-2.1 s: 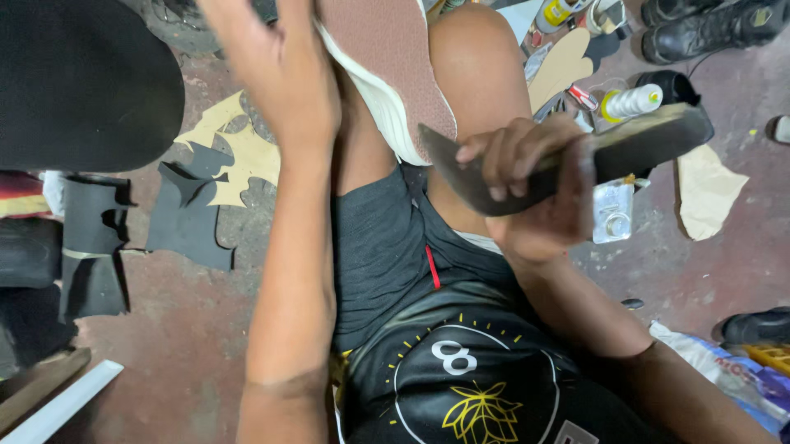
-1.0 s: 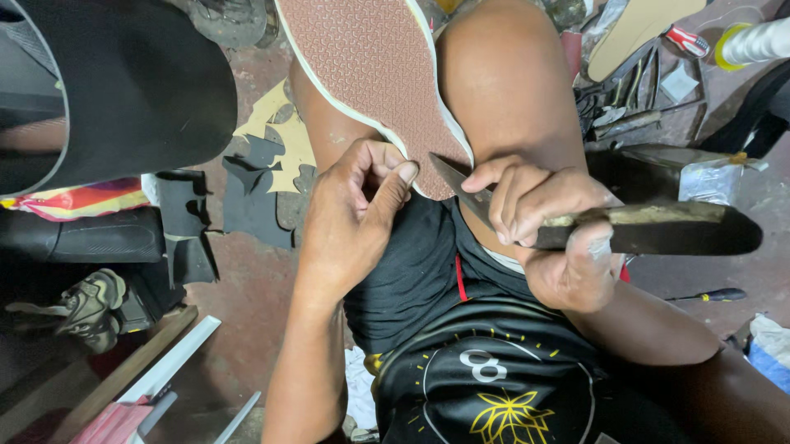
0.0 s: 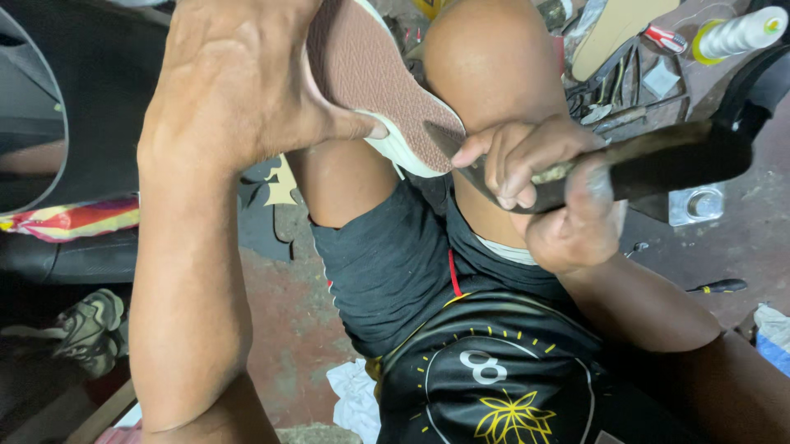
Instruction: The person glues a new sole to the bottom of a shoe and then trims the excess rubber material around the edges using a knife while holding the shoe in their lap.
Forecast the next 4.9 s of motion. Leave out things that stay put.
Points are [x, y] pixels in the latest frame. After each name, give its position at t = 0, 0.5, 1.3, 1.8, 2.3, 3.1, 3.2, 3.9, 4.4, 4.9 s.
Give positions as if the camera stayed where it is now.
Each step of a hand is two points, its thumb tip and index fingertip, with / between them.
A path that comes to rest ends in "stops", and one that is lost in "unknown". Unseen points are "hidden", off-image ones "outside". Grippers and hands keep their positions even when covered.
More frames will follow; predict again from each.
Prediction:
shoe with reddish-brown sole and white rim: [367, 80] [369, 86] [363, 91] [358, 91] [357, 92] [354, 98] [351, 97] [344, 105] [339, 104] [337, 105]
long dark knife: [583, 178] [590, 169] [589, 169] [577, 202] [593, 204] [530, 247] [529, 243] [523, 210] [509, 199] [520, 173]
right hand: [611, 172]/[515, 193] [627, 162]/[523, 195] [612, 164]/[519, 189] [587, 201]/[507, 217] [617, 200]/[527, 220] [514, 246]/[474, 244] [509, 240]/[474, 243] [493, 211]/[465, 225] [477, 202]/[460, 215] [482, 189]/[483, 216]

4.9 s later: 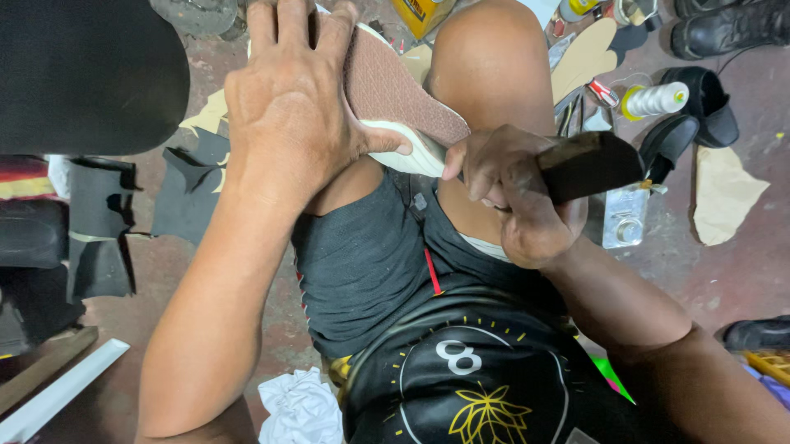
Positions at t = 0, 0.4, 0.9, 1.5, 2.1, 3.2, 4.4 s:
shoe with reddish-brown sole and white rim: [373, 84] [370, 87] [370, 84] [375, 88] [373, 90] [371, 90] [377, 68]
long dark knife: [543, 173] [530, 165] [534, 160] [539, 167] [539, 176] [542, 157] [600, 183]
left hand: [395, 147]/[342, 8] [392, 148]/[340, 1] [393, 146]/[338, 10] [400, 139]/[345, 19] [395, 144]/[336, 4] [391, 151]/[338, 9] [421, 141]/[407, 162]
right hand: [504, 183]/[502, 208] [500, 170]/[499, 205] [498, 162]/[479, 188] [520, 155]/[492, 199] [523, 170]/[498, 203] [534, 152]/[494, 191] [612, 178]/[534, 192]

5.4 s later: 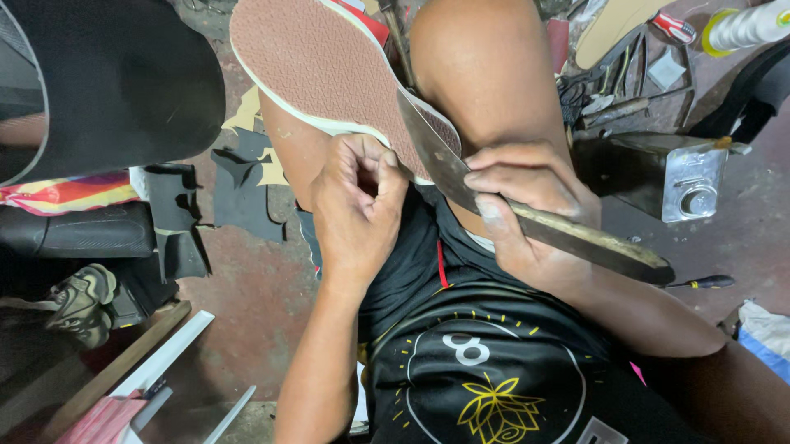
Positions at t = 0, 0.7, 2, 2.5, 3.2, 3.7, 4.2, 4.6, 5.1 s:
shoe with reddish-brown sole and white rim: [339, 74] [327, 70] [330, 76] [332, 74] [329, 74] [318, 80] [315, 83] [329, 94] [327, 97]
long dark knife: [518, 217] [482, 221] [474, 230] [483, 239] [542, 191] [547, 186] [522, 149] [530, 164] [531, 169]
left hand: [390, 153]/[382, 162] [390, 151]/[382, 159] [394, 152]/[386, 157] [394, 149]/[386, 152] [387, 147]/[381, 151] [258, 42]/[213, 19] [265, 49]/[219, 31] [278, 60]/[217, 34] [268, 48]/[217, 29]
right hand: [481, 193]/[479, 181] [447, 194]/[442, 181] [442, 210]/[435, 192] [450, 213]/[443, 200] [482, 171]/[470, 162] [531, 190]/[493, 208] [500, 157]/[479, 186] [496, 159]/[488, 200] [509, 163]/[489, 206]

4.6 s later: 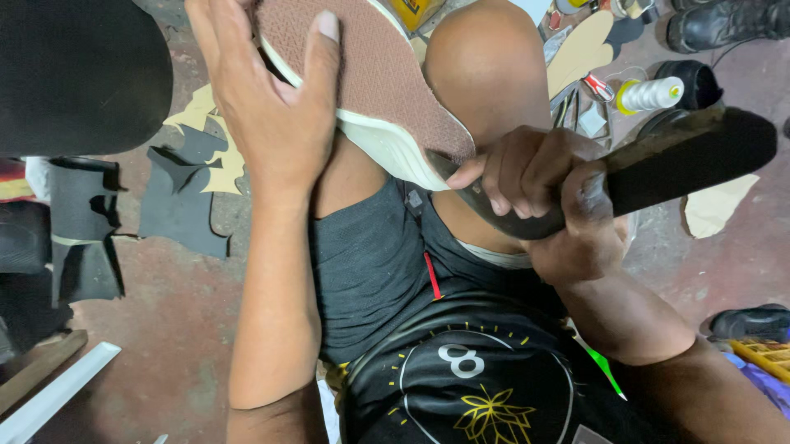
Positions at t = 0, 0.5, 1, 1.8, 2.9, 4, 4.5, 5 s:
shoe with reddish-brown sole and white rim: [370, 80] [365, 83] [353, 69] [355, 62] [363, 53] hidden [369, 64] [364, 63]
long dark knife: [605, 185] [604, 190] [570, 196] [533, 232] [615, 200] [540, 245] [533, 221] [529, 198]
left hand: [321, 32]/outside [311, 17]/outside [292, 18]/outside [297, 15]/outside [421, 153]/[409, 154] unknown
right hand: [583, 176]/[540, 214] [595, 182]/[540, 220] [567, 196]/[526, 224] [505, 237]/[483, 233] [601, 196]/[554, 226] [498, 222]/[488, 236] [493, 198]/[482, 216] [491, 180]/[479, 202]

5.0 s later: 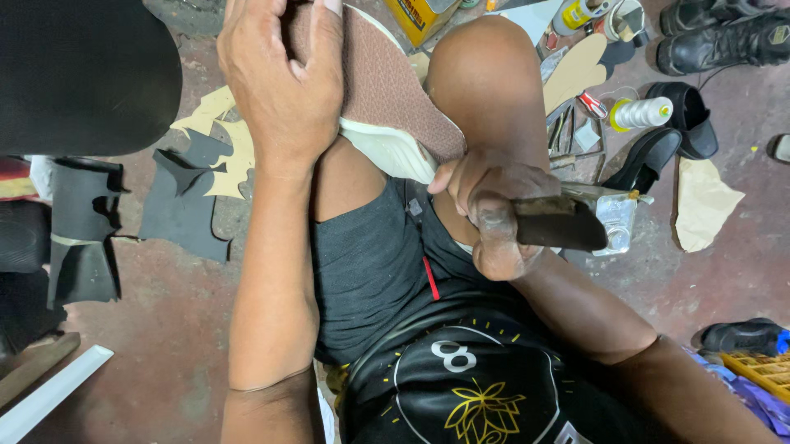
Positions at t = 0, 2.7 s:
shoe with reddish-brown sole and white rim: [377, 89] [383, 104]
long dark knife: [525, 218] [563, 195]
left hand: outside [299, 47]/[275, 42]
right hand: [492, 201]/[477, 221] [544, 188]/[521, 218]

